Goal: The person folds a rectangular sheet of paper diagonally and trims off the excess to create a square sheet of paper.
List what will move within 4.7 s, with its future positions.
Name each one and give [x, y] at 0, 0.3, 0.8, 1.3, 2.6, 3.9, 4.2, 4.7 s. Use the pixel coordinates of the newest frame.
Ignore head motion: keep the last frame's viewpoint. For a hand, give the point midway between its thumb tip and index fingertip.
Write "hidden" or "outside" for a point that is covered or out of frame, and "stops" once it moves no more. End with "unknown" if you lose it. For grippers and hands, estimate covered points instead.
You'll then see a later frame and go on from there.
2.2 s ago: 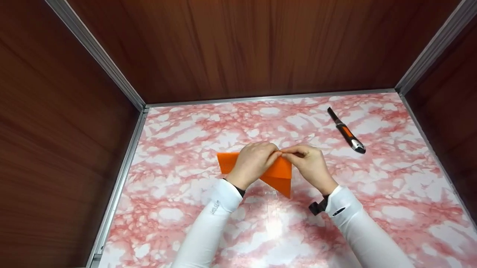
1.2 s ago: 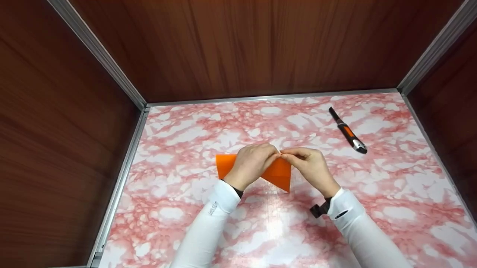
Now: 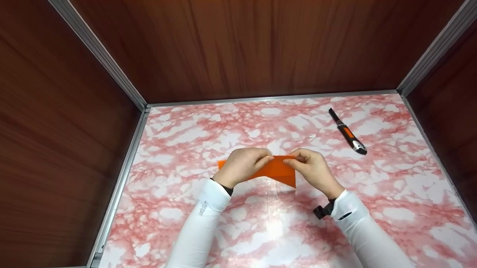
orange paper sheet: [266, 168] [266, 169] [265, 168] [267, 168] [269, 166] [276, 166] stops
left hand: [277, 159] [276, 160] [273, 162] [272, 160] [263, 161] [257, 159] [254, 159] [251, 153]
right hand: [289, 159] [286, 157] [288, 157] [291, 158] [295, 157] [306, 154] stops

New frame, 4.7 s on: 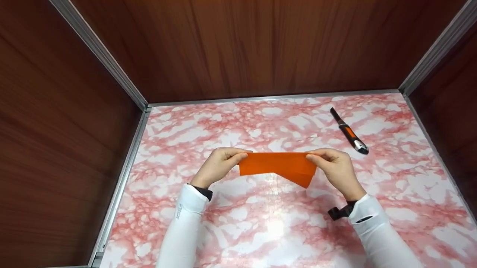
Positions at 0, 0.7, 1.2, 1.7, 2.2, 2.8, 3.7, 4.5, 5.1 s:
orange paper sheet: [279, 165] [278, 166] [272, 167] [266, 172] [266, 171] [257, 175] [264, 172] [270, 171] [270, 169]
left hand: [252, 153] [249, 154] [265, 158] [284, 159] [284, 160] [290, 161] [281, 162] [274, 162] [270, 161]
right hand: [311, 153] [311, 154] [298, 157] [289, 159] [289, 159] [282, 166] [289, 158] stops

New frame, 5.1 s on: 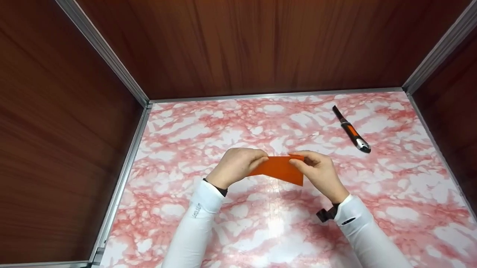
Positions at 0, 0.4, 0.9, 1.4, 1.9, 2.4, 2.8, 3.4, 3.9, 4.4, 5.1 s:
orange paper sheet: [272, 167] [275, 168] [278, 164] [283, 160] [285, 158] [283, 165] [282, 171] stops
left hand: [271, 159] [269, 158] [261, 156] [252, 153] [249, 145] [246, 146] [249, 151] [283, 174] [283, 175] [290, 177] [295, 179]
right hand: [293, 156] [298, 155] [304, 151] [311, 149] [312, 149] [311, 151] [307, 157] [306, 158] [304, 165] [299, 167] [299, 168]

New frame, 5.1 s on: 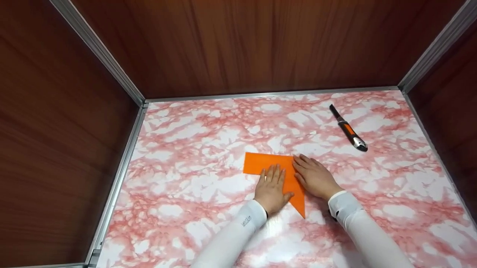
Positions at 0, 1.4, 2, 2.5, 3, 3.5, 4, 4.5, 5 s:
black and orange utility knife: [349, 129] [349, 129] [349, 129] [349, 129] [349, 129] [348, 128] [348, 130] [338, 139] [326, 154]
left hand: [292, 178] [283, 169] [279, 172] stops
right hand: [297, 167] [290, 184] [289, 185] [289, 184] [310, 165] [349, 142] [351, 143] [345, 153] [337, 169]

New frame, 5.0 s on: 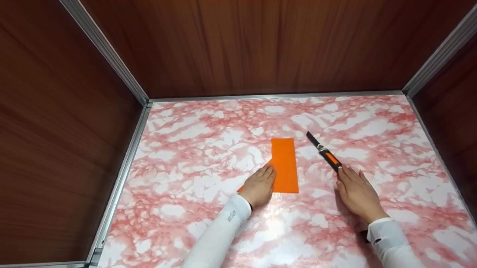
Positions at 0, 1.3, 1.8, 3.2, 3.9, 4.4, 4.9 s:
black and orange utility knife: [330, 157] [326, 166] [325, 167] [321, 185] [328, 191] [328, 195] [321, 188]
right hand: [340, 173] [331, 167] [331, 169] [322, 185] [329, 190] [330, 193] [325, 186]

